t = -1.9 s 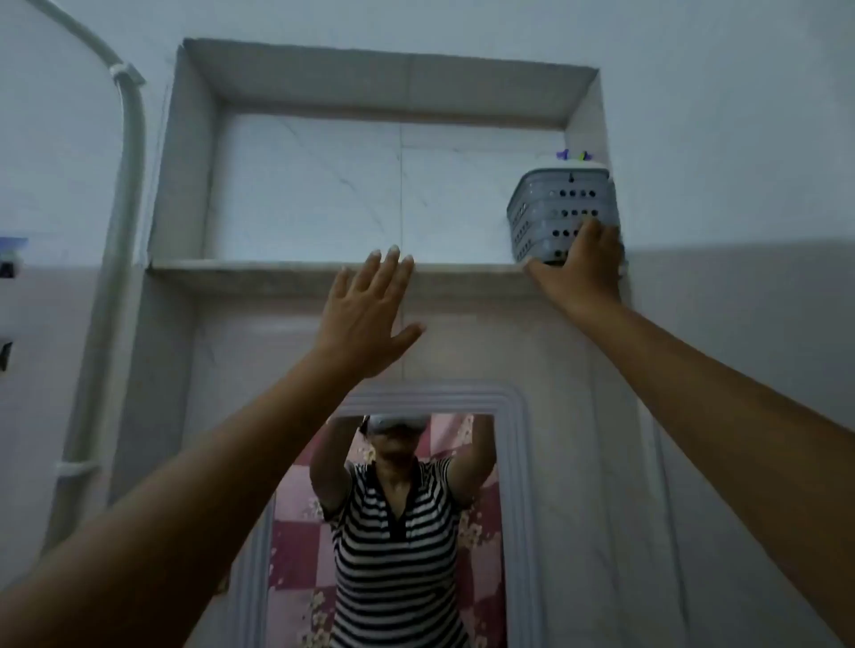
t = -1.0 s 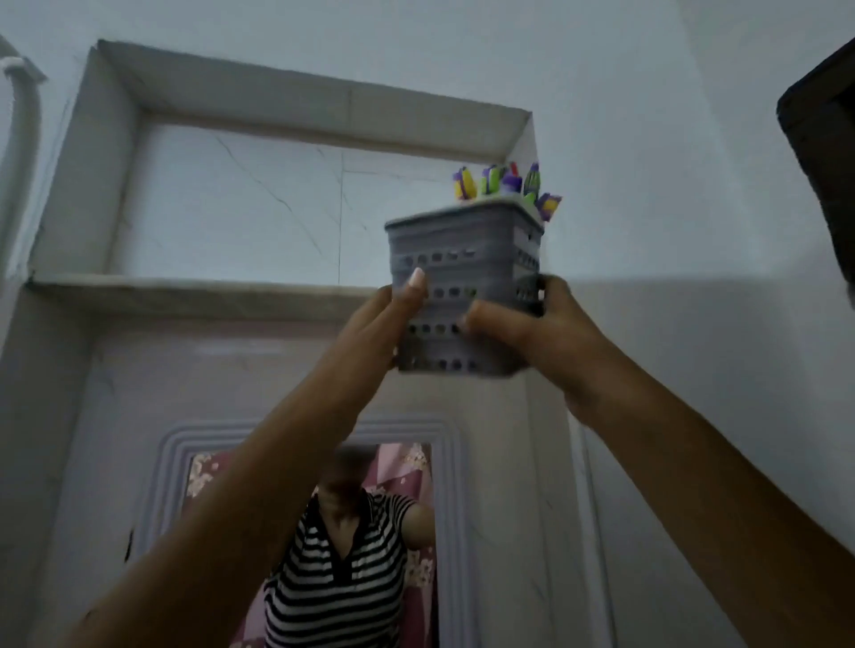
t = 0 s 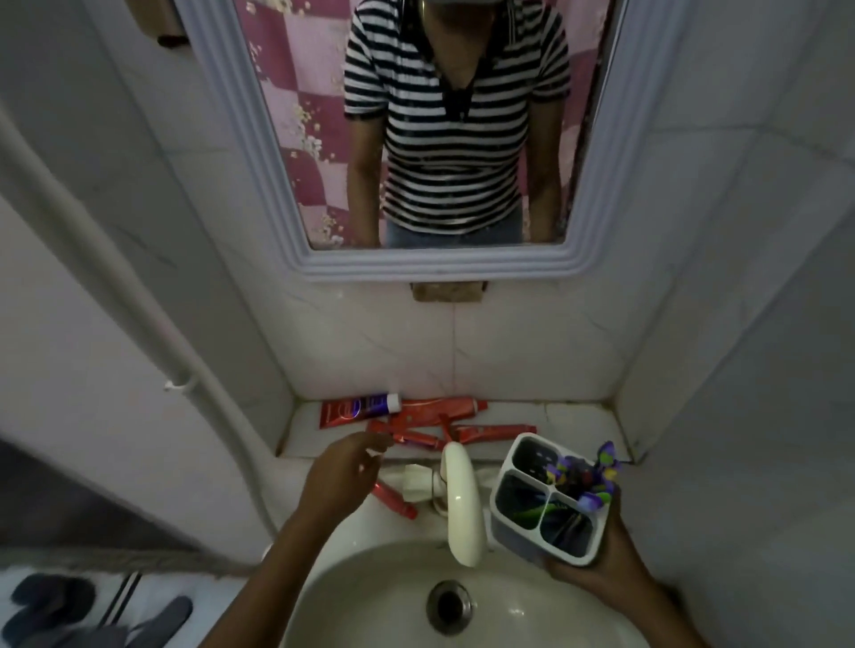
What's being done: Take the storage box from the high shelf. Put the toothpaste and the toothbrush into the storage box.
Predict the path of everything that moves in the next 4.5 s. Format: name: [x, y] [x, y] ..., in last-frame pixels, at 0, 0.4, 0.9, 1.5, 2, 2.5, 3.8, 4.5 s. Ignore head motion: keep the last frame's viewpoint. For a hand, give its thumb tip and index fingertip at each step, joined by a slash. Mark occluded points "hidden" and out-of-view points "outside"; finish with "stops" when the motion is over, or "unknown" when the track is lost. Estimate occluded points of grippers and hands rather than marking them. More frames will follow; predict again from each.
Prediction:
red and blue toothpaste tube with white cap: [358, 408] [375, 399] [400, 370] [539, 451] [539, 454] [537, 442] [547, 447] [543, 456]
slim red toothpaste tube: [449, 430] [449, 430] [449, 430] [449, 430] [449, 430] [449, 430] [517, 413] [524, 435]
left hand: [377, 458]/[388, 442] [358, 414]/[363, 409] [395, 389]/[389, 364] [537, 441]/[553, 423] [548, 440]/[542, 426] [459, 403]/[472, 392] [506, 370]/[514, 369] [523, 404]/[520, 409]
right hand: [567, 461]/[516, 477] [561, 522]/[521, 504] [539, 558]/[557, 479] [544, 559]/[559, 474] unknown

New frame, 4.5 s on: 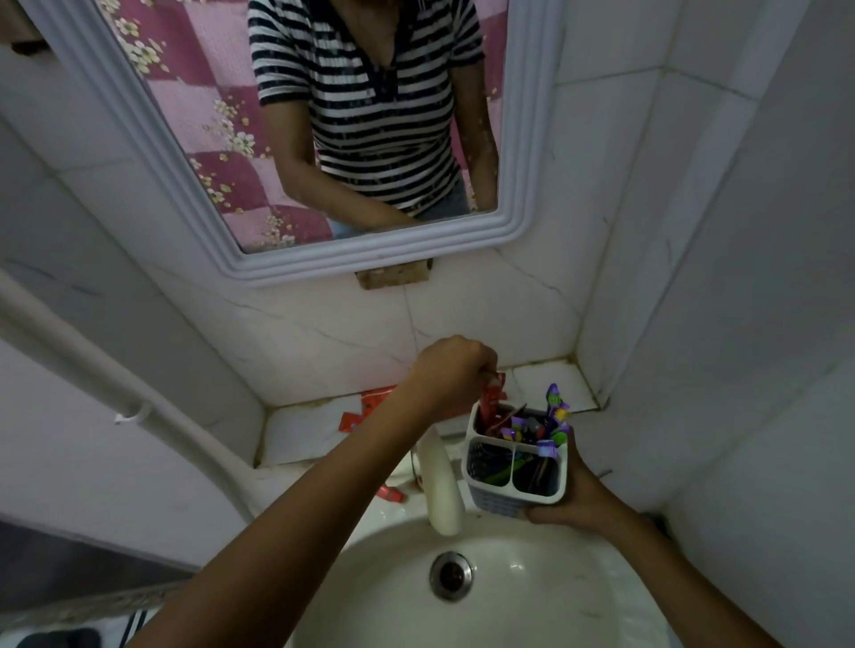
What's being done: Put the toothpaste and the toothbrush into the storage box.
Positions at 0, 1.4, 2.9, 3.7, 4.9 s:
large red toothpaste tube: [379, 399] [379, 399] [379, 399] [412, 388] [440, 354]
slim red toothpaste tube: [490, 402] [480, 458] stops
slim red toothpaste tube: [351, 422] [351, 422] [488, 416] [486, 426] [485, 424]
left hand: [484, 373]/[483, 378] [478, 398]/[484, 390] [487, 408]/[484, 391] [440, 375]/[444, 365] [411, 330]/[417, 329]

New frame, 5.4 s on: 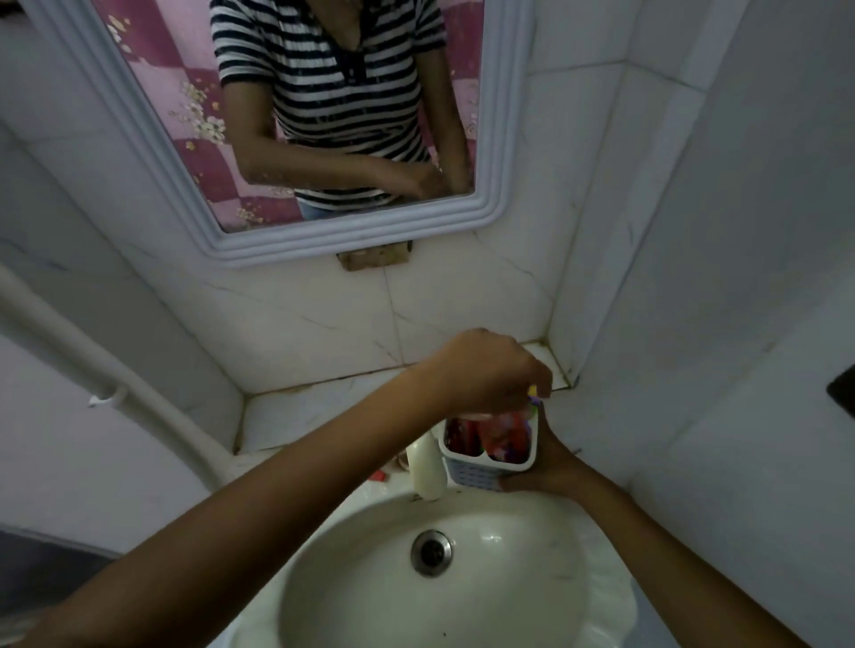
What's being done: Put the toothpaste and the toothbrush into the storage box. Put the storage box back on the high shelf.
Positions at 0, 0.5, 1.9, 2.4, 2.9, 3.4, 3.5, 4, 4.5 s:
gray perforated storage box with toothbrushes: [489, 442] [490, 430] [488, 430] [490, 429] [488, 433] [532, 340] [559, 248] hidden hidden
red and blue toothpaste tube with white cap: [486, 391] [484, 391] [482, 390] [483, 391] [484, 390] [541, 266] [578, 146] hidden hidden
large red toothpaste tube: [505, 430] [509, 440] [511, 440] [512, 440] [511, 443] [578, 319] [639, 183] hidden hidden
slim red toothpaste tube: [465, 404] [465, 406] [463, 405] [464, 405] [487, 364] [519, 307] [547, 187] hidden hidden
slim red toothpaste tube: [379, 476] [347, 466] [467, 423] [465, 423] [468, 437] [512, 297] [566, 116] hidden hidden
slim red toothpaste tube: [437, 388] [437, 388] [441, 387] [424, 330] [463, 411] hidden hidden hidden hidden
left hand: [532, 399]/[540, 389] [329, 471]/[338, 447] [429, 391]/[425, 377] [410, 319]/[412, 310] [467, 401]/[470, 398] [461, 333]/[473, 327] [471, 242]/[493, 220] unknown
right hand: [504, 490]/[518, 399] [501, 484]/[516, 402] [499, 482]/[516, 390] [500, 480]/[519, 388] [500, 483]/[523, 387] [522, 382]/[563, 302] [549, 284]/[606, 193] unknown

